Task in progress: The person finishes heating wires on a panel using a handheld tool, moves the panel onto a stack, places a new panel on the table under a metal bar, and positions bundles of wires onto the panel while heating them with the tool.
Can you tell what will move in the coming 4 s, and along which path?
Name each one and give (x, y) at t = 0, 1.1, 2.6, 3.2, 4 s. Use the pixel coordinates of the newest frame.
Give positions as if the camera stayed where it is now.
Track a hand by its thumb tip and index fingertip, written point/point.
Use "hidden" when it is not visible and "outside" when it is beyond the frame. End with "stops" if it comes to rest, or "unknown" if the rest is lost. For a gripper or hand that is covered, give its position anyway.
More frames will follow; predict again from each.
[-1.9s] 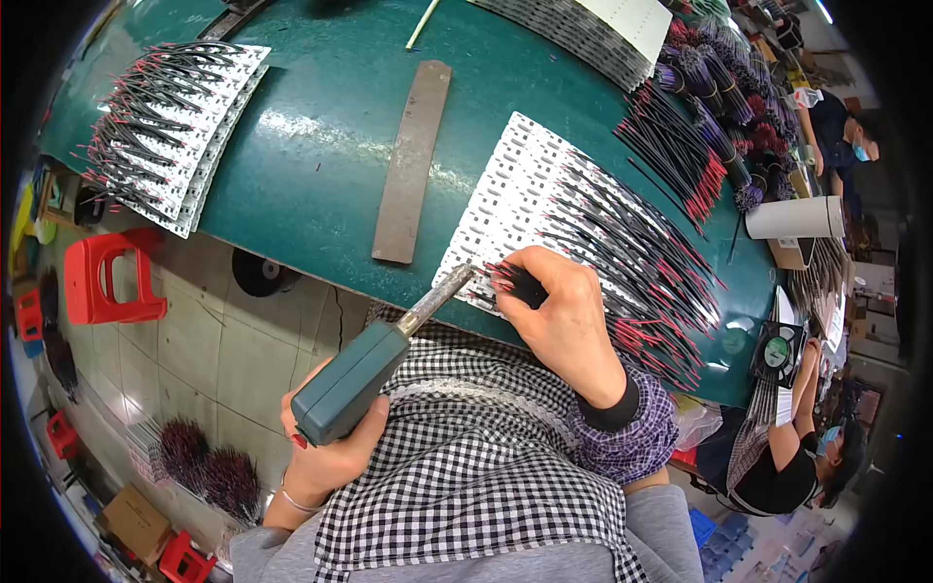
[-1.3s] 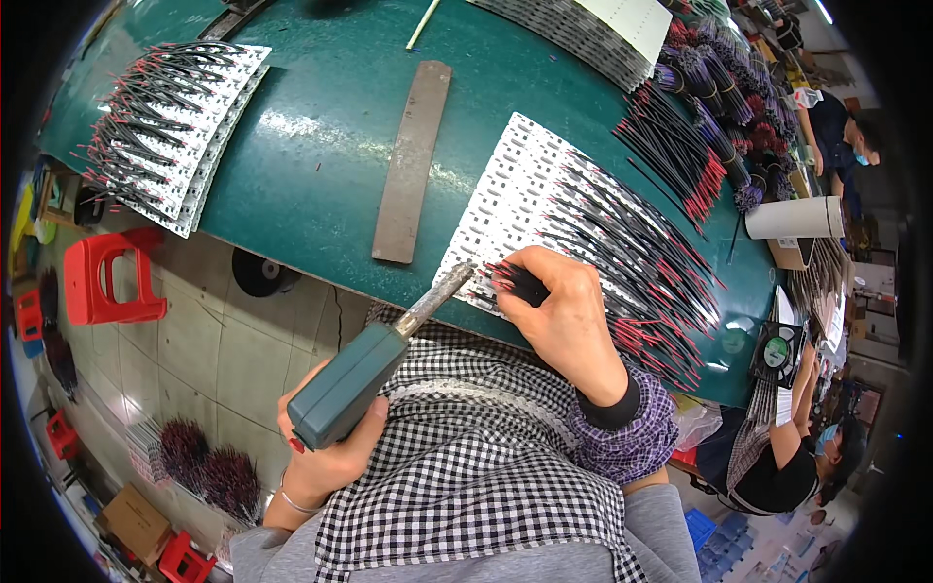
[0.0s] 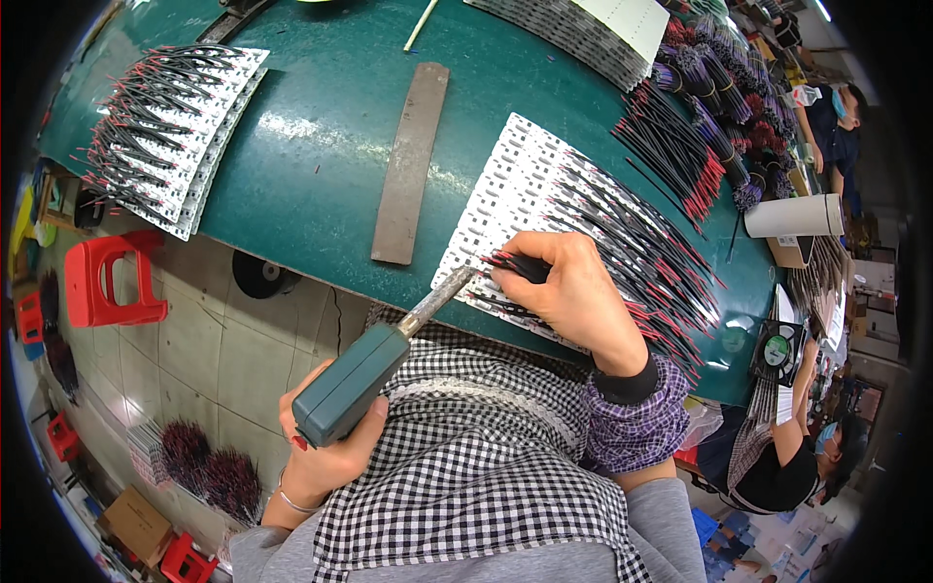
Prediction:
green soldering gun: (362, 373) (363, 371) (353, 212) (412, 205) (435, 201)
small bunch of red-tipped black wires: (520, 267) (513, 277) (593, 150) (573, 150) (567, 154)
left hand: (379, 406)/(372, 382) (379, 405)/(372, 380) (383, 276)/(369, 206) (432, 261)/(422, 198) (451, 241)/(443, 211)
right hand: (505, 277)/(507, 265) (494, 281)/(506, 268) (589, 167)/(594, 157) (554, 148)/(564, 140) (549, 158)/(556, 162)

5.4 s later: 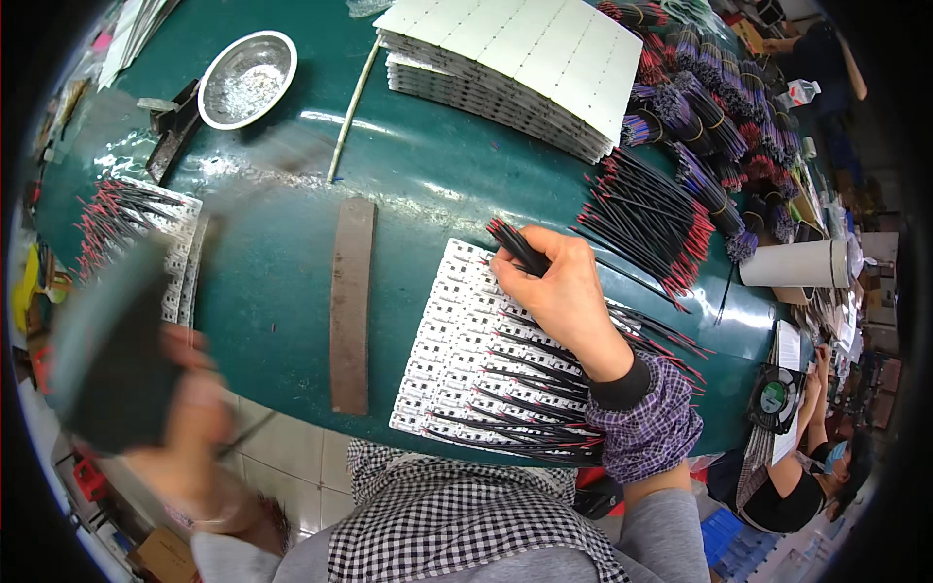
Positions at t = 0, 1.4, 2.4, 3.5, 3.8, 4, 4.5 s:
green soldering gun: (124, 343) (373, 349) (340, 369) (368, 376) (354, 382) (359, 382) (342, 387)
small bunch of red-tipped black wires: (520, 248) (510, 251) (527, 259) (509, 277) (507, 276) stops
left hand: (190, 375)/(130, 321) (401, 391)/(388, 361) (378, 405)/(357, 369) (396, 413)/(384, 392) (383, 416)/(372, 396) (388, 417)/(377, 398) (378, 426)/(363, 401)
right hand: (501, 260)/(515, 268) (493, 264)/(503, 266) (510, 265)/(516, 256) (494, 287)/(506, 284) stops

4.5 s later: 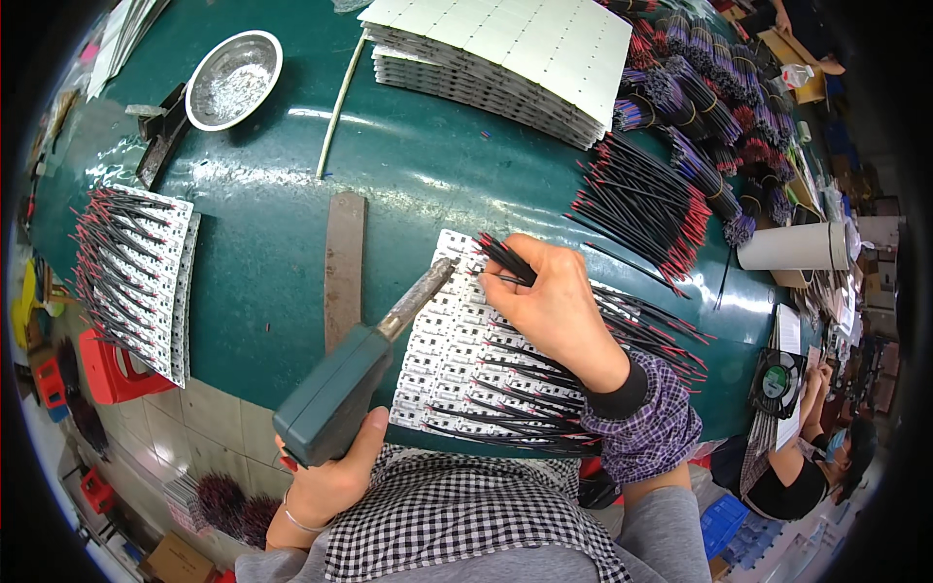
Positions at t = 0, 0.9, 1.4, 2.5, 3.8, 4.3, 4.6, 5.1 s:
green soldering gun: (343, 383) (352, 391) (360, 390) stops
small bunch of red-tipped black wires: (509, 259) (498, 291) (493, 287) stops
left hand: (380, 421)/(364, 397) (378, 429)/(360, 389) (387, 427)/(375, 404) (386, 427)/(376, 407) (383, 434)/(380, 422) (386, 431)/(375, 410) (384, 435)/(377, 422) (386, 431)/(378, 423)
right hand: (490, 277)/(501, 273) (484, 297)/(489, 287) (480, 290)/(487, 282) stops

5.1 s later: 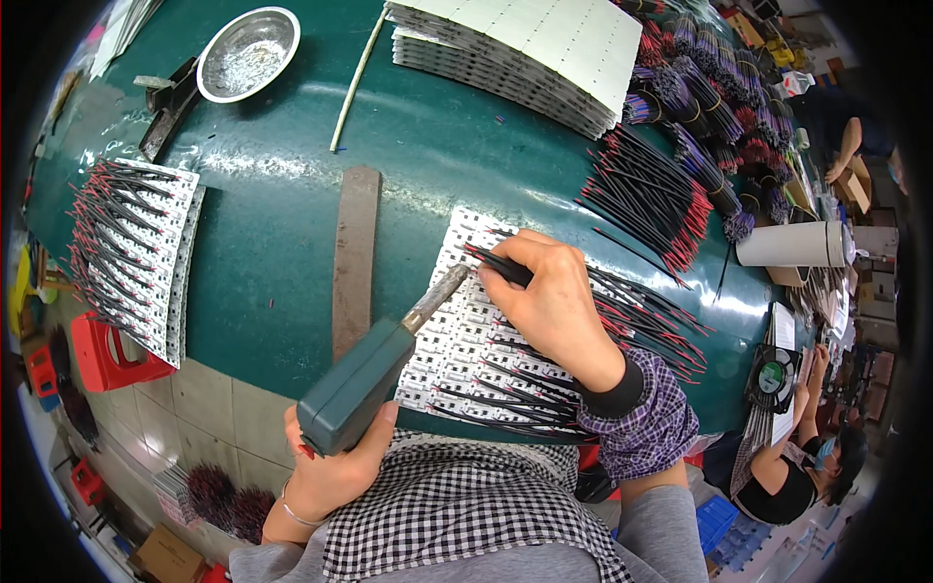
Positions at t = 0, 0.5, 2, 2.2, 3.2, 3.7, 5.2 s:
green soldering gun: (364, 376) (331, 380) (353, 390) (360, 391) (343, 402) (345, 402) (354, 405)
small bunch of red-tipped black wires: (503, 267) (517, 272) (511, 286) (511, 286) (507, 311) (507, 311) (509, 302)
left hand: (392, 413)/(384, 404) (373, 418)/(352, 376) (381, 425)/(372, 409) (386, 426)/(378, 412) (371, 437)/(355, 400) (377, 437)/(365, 411) (376, 441)/(367, 425)
right hand: (490, 273)/(499, 261) (510, 282)/(507, 263) (494, 293)/(500, 285) (492, 294)/(499, 284) (489, 314)/(496, 308) (488, 317)/(494, 306) (485, 307)/(498, 297)

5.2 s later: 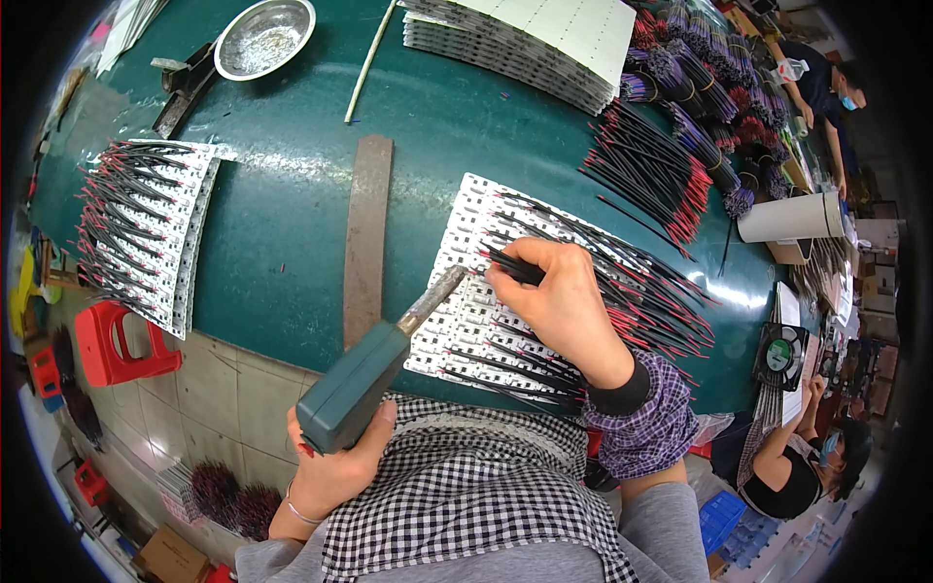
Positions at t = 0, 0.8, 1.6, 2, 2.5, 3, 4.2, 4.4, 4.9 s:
green soldering gun: (362, 376) (347, 386) (350, 386) (357, 388) (357, 387) (359, 387) (358, 393) stops
small bunch of red-tipped black wires: (518, 268) (506, 297) (498, 290) stops
left hand: (385, 414)/(376, 396) (376, 423)/(363, 389) (378, 422)/(366, 390) (380, 426)/(369, 394) (382, 423)/(371, 399) (385, 422)/(375, 404) (387, 429)/(379, 415) (380, 425)/(372, 414) (381, 426)/(372, 412)
right hand: (494, 273)/(506, 265) (494, 298)/(497, 285) (484, 293)/(491, 279) stops

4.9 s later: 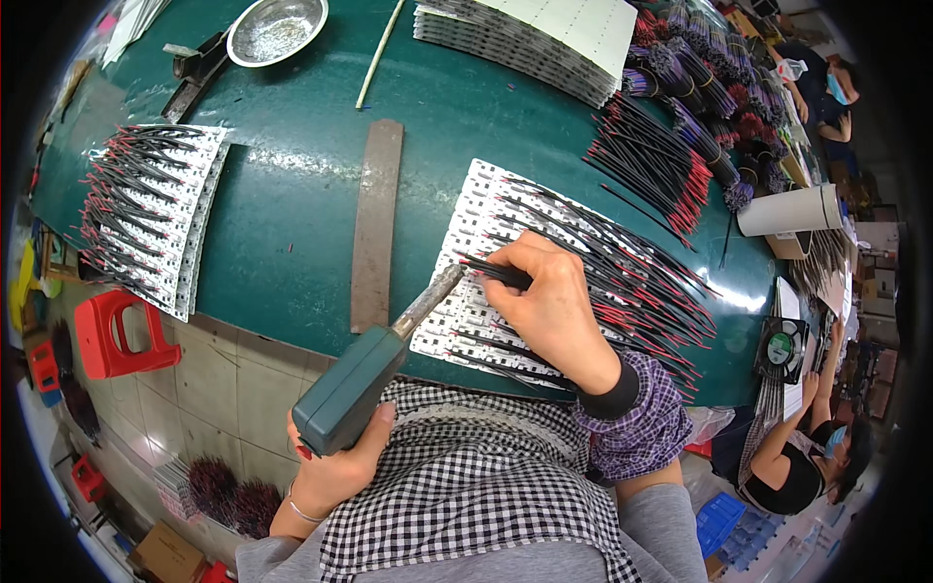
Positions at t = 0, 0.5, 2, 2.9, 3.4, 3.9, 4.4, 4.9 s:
green soldering gun: (359, 379) (367, 373) (349, 389) (366, 389) (359, 395) (350, 398) (333, 403) (357, 403)
small bunch of red-tipped black wires: (504, 274) (504, 276) (506, 296) (499, 289) (498, 288) (498, 290) (510, 318) hidden
left hand: (387, 410)/(377, 396) (393, 410)/(386, 398) (378, 425)/(367, 394) (393, 420)/(385, 408) (388, 424)/(378, 413) (381, 433)/(369, 415) (368, 431)/(353, 401) (385, 434)/(376, 412)
right hand: (490, 280)/(495, 266) (493, 283)/(494, 269) (496, 300)/(494, 285) (488, 295)/(488, 284) (488, 294)/(486, 281) (488, 295)/(488, 283) (495, 323)/(488, 305) unknown

